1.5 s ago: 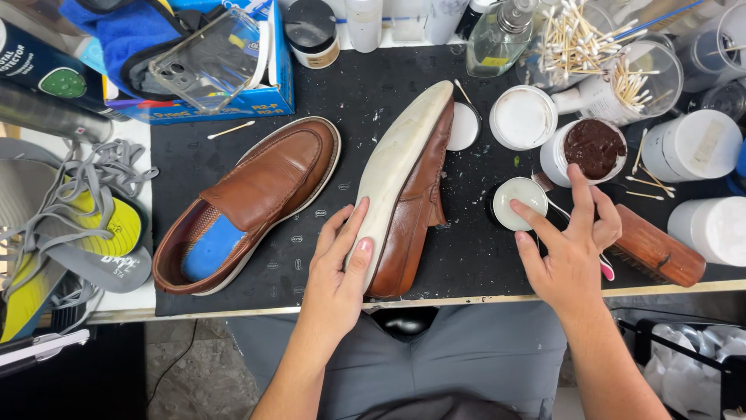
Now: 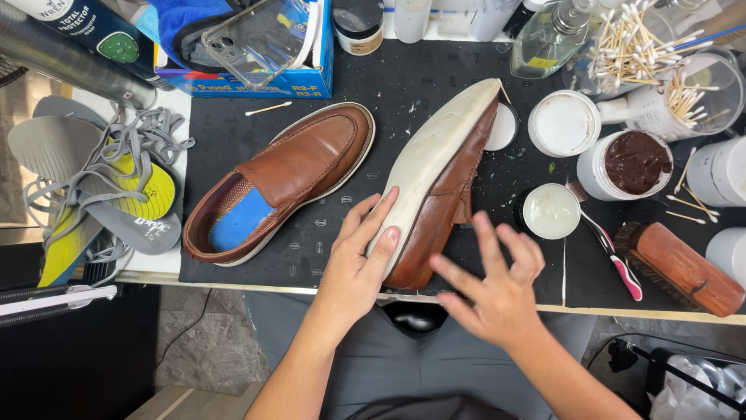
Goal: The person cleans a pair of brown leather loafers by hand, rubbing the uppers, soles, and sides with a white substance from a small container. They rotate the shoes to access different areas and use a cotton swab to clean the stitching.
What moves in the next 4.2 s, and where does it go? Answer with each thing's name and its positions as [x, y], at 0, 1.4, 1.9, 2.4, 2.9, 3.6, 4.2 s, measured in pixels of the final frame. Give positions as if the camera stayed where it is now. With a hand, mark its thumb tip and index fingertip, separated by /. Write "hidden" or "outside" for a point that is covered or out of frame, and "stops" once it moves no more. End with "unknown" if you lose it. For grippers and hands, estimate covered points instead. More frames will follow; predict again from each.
brown leather loafer with white sole: [441, 184] [443, 186] [433, 193] [452, 164] [435, 160] [417, 133] [430, 137]
left hand: [395, 231]/[396, 192] [397, 222]/[400, 186] [394, 211]/[402, 184] [409, 164]/[422, 166] [398, 183]/[412, 153] [382, 166]/[380, 130] [393, 168]/[394, 127]
right hand: [434, 292]/[433, 255] [440, 302]/[431, 272] [445, 314]/[443, 269] [487, 328]/[490, 299] [480, 333]/[484, 286] [472, 256]/[485, 203] [449, 262]/[453, 212]

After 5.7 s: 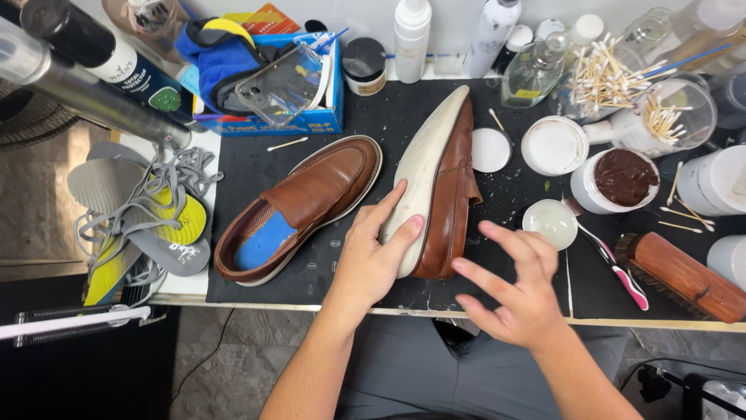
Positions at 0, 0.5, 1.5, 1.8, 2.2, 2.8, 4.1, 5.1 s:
brown leather loafer with white sole: [438, 184] [438, 185] [442, 188] [447, 190] [438, 194] [441, 202] [405, 230] [432, 251]
left hand: [418, 222]/[404, 182] [417, 218]/[404, 183] [424, 238]/[412, 195] [419, 247]/[410, 202] [403, 251]/[399, 208] [398, 255]/[398, 214] [485, 281]/[480, 242] [505, 287]/[490, 246]
right hand: [463, 294]/[461, 261] [442, 290]/[431, 252] [448, 267]/[441, 236] [447, 260]/[441, 221] [447, 292]/[432, 257] [443, 319]/[422, 286] [582, 317]/[627, 239] [571, 321]/[606, 262]

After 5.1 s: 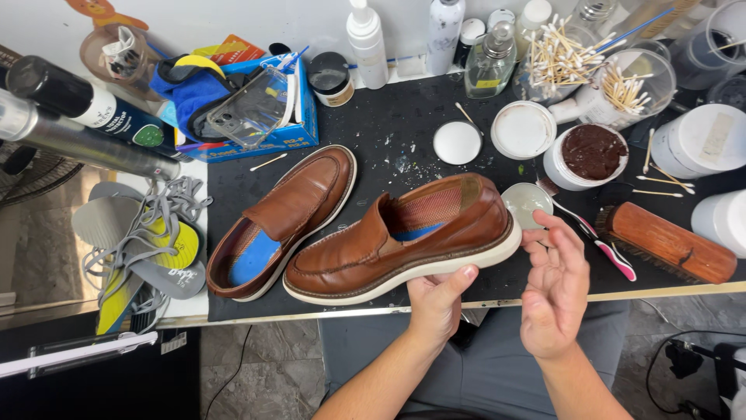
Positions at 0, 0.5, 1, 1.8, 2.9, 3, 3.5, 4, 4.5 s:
brown leather loafer with white sole: [400, 243] [409, 252] [404, 251] [388, 265] [393, 255] [394, 253] [407, 227] [420, 226] [416, 220]
left hand: [471, 270]/[456, 232] [481, 274]/[467, 245] [476, 270]/[462, 239] [466, 273]/[468, 266] [479, 287]/[468, 256] [477, 287]/[466, 252] [476, 288]/[468, 244] [412, 281]/[440, 257] [376, 251]/[435, 236]
right hand: [527, 293]/[554, 232] [477, 276]/[487, 232] [487, 274]/[485, 230] [438, 287]/[433, 246] [498, 297]/[490, 249] [500, 299]/[490, 256] [532, 312]/[509, 265] [561, 305]/[550, 254] [506, 240]/[514, 203]

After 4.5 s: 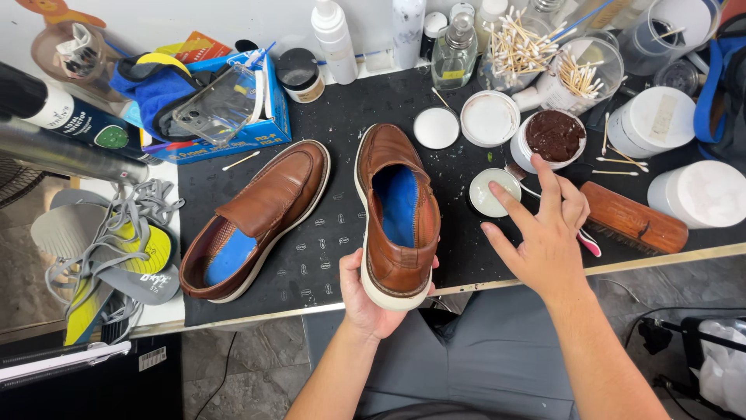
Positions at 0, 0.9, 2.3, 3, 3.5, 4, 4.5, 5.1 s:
brown leather loafer with white sole: [397, 213] [384, 205] [399, 205] [392, 226] [332, 250] [365, 239] [369, 244] [381, 248]
left hand: [360, 245]/[417, 228] [349, 251]/[405, 225] [390, 264]/[382, 262] [390, 178]/[365, 112] [287, 294]/[199, 228] [312, 326]/[276, 285] [271, 298]/[284, 286] [299, 308]/[303, 289]
right hand: [485, 228]/[491, 192] [397, 322]/[380, 284] [522, 258]/[553, 225] [471, 331]/[499, 282] [483, 281]/[503, 231] [466, 231]/[498, 180] [499, 222]/[505, 196] [428, 258]/[417, 232]

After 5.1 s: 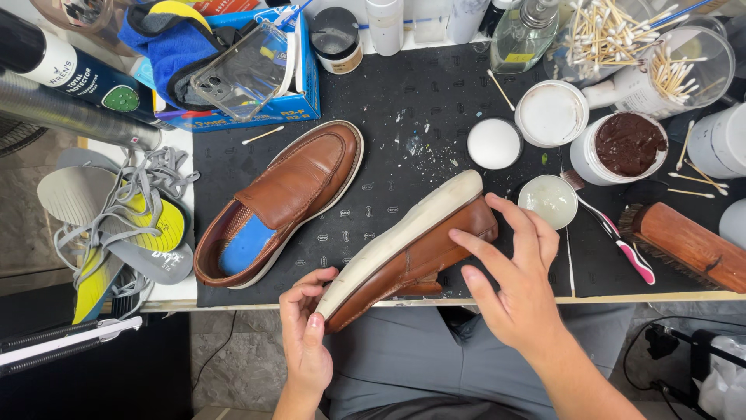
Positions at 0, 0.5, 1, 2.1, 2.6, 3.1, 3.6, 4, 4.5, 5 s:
brown leather loafer with white sole: [408, 247] [411, 247] [417, 249] [419, 242] [422, 241] [420, 240] [420, 247] stops
left hand: [316, 313]/[319, 288] [340, 299]/[356, 263] [350, 291]/[364, 261] [361, 261]/[373, 235] [361, 261]/[375, 236] [363, 266]/[375, 239] [362, 265]/[373, 228] [362, 267]/[383, 240] stops
right hand: [469, 272]/[458, 240] [472, 265]/[463, 229] [529, 237]/[534, 206] [456, 279]/[459, 243] [423, 300]/[419, 271] [435, 275]/[436, 242] [392, 312]/[393, 269] [404, 322]/[400, 289] [418, 294]/[419, 259] [376, 324]/[381, 282]

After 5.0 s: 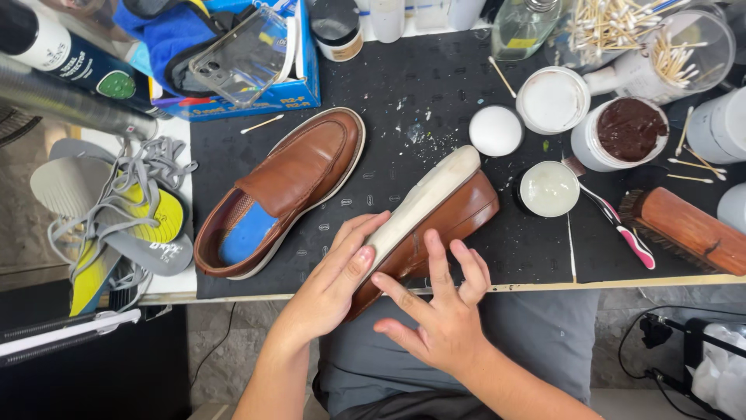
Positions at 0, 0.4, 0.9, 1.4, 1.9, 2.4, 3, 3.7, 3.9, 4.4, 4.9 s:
brown leather loafer with white sole: [422, 230] [424, 226] [439, 216] [445, 234] stops
left hand: [366, 247]/[387, 220] [373, 244]/[386, 214] [409, 259]/[401, 202] [437, 306]/[421, 210] [441, 314]/[427, 210] [444, 301]/[431, 210] stops
right hand: [380, 306]/[385, 264] [525, 216]/[534, 184] [558, 220]/[559, 186] [556, 246]/[555, 211] [477, 283]/[489, 231] [478, 295]/[499, 230] [462, 269]/[487, 208] [547, 236]/[547, 182] [518, 262]/[511, 207] [495, 262]/[499, 202] [463, 290]/[460, 223]

